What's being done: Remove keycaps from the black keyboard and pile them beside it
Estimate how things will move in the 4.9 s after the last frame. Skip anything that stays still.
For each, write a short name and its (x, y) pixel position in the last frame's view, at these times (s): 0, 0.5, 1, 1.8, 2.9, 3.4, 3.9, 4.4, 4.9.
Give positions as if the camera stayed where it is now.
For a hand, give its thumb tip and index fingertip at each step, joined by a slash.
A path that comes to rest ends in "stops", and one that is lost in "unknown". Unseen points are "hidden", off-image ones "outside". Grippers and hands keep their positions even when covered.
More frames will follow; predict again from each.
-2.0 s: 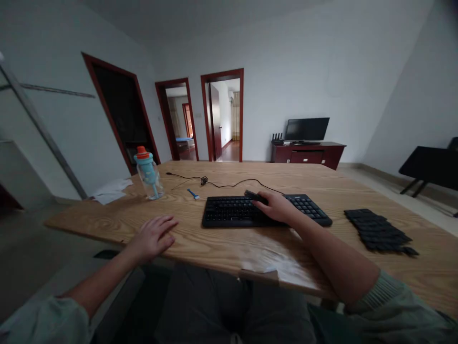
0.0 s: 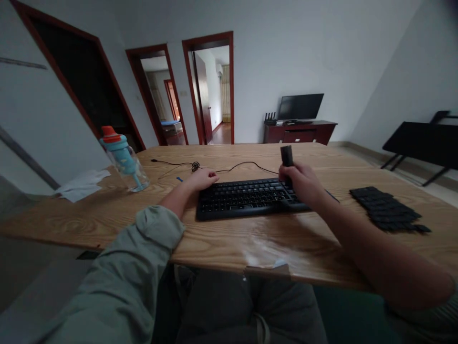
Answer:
black keycap puller tool: (287, 160) (237, 172) (235, 174) (238, 173) (221, 169) (217, 169) (204, 175) (247, 156) outside
black keycap: hidden hidden hidden hidden hidden hidden hidden (230, 183) (412, 195)
left hand: (218, 178)/(215, 182) (212, 180)/(206, 189) (216, 197)/(215, 195) (215, 197)/(217, 197) (215, 199)/(209, 196) (211, 194)/(209, 190) (203, 186)/(205, 188) stops
right hand: (281, 166)/(281, 175) (222, 176)/(227, 182) (221, 178)/(224, 184) (224, 177)/(227, 185) (208, 173)/(212, 180) (208, 176)/(211, 182) (198, 181)/(203, 188) (233, 156)/(243, 163) (430, 164)/(456, 178)

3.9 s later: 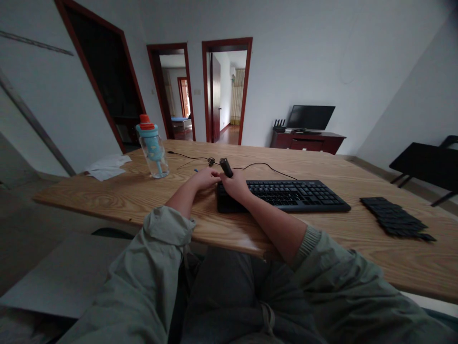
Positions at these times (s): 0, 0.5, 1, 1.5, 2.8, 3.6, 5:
black keycap puller tool: (227, 169) (270, 156) outside outside outside hidden (452, 232)
black keycap: hidden (251, 179) (423, 206) (450, 234) outside hidden hidden
right hand: (220, 174)/(224, 181) (257, 154)/(265, 162) (442, 179)/outside outside outside unknown

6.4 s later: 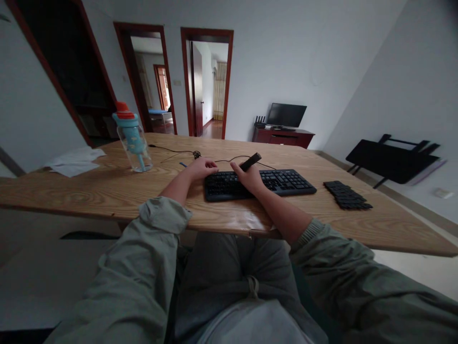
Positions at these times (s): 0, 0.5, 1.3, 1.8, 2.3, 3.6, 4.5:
black keycap puller tool: (248, 164) (243, 160) (240, 162) (238, 164) (233, 158) (224, 161) hidden
left hand: (219, 170)/(218, 171) (223, 182)/(225, 181) stops
right hand: (231, 164)/(239, 176) (228, 163)/(235, 176) (226, 165)/(233, 176) (227, 173)/(231, 175) (223, 159)/(225, 164) (216, 165)/(221, 172) unknown

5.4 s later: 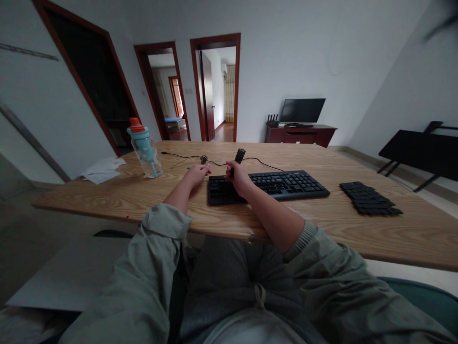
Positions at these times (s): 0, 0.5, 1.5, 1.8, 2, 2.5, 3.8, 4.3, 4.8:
black keycap puller tool: (238, 160) (236, 161) (228, 156) (264, 147) (334, 150) outside outside hidden hidden
black keycap: hidden hidden hidden (248, 171) (299, 175) (424, 214) (405, 214) (407, 216) (409, 218)
right hand: (227, 162)/(230, 167) (226, 166)/(229, 170) (219, 164)/(223, 168) (251, 149)/(260, 157) (307, 150)/(322, 161) (447, 190)/outside (418, 193)/(437, 207) unknown

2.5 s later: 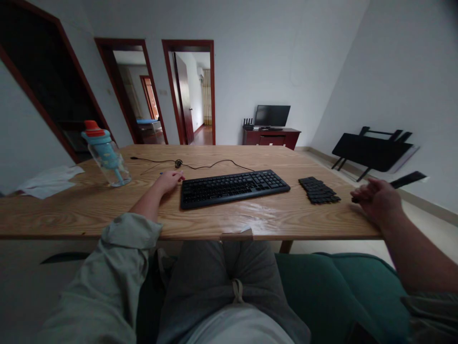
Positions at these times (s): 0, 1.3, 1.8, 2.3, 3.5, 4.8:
black keycap puller tool: (394, 184) (375, 185) hidden hidden (339, 213) (334, 208)
black keycap: (354, 200) (342, 201) (344, 202) (345, 204) (326, 211) (319, 205)
right hand: (366, 180)/(380, 191) (349, 184)/(360, 193) unknown

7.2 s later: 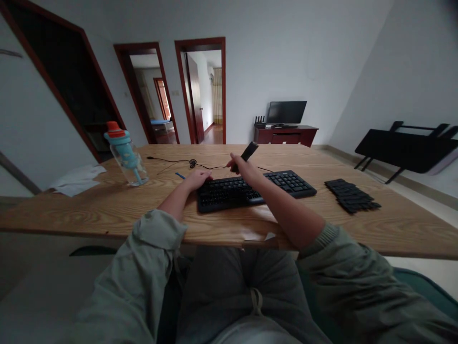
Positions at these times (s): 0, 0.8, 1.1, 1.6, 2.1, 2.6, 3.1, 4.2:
black keycap puller tool: (245, 156) (239, 166) (238, 167) stops
left hand: (212, 173)/(212, 181) (222, 188)/(222, 188) (221, 187)/(222, 186) (215, 186)/(222, 187) (222, 188)/(222, 190) stops
right hand: (233, 152)/(231, 166) (225, 164)/(228, 174) (224, 167)/(226, 174) (225, 171)/(227, 175) (227, 172)/(230, 177) (226, 175)/(231, 179) (226, 178)/(229, 179) (226, 179)/(228, 181)

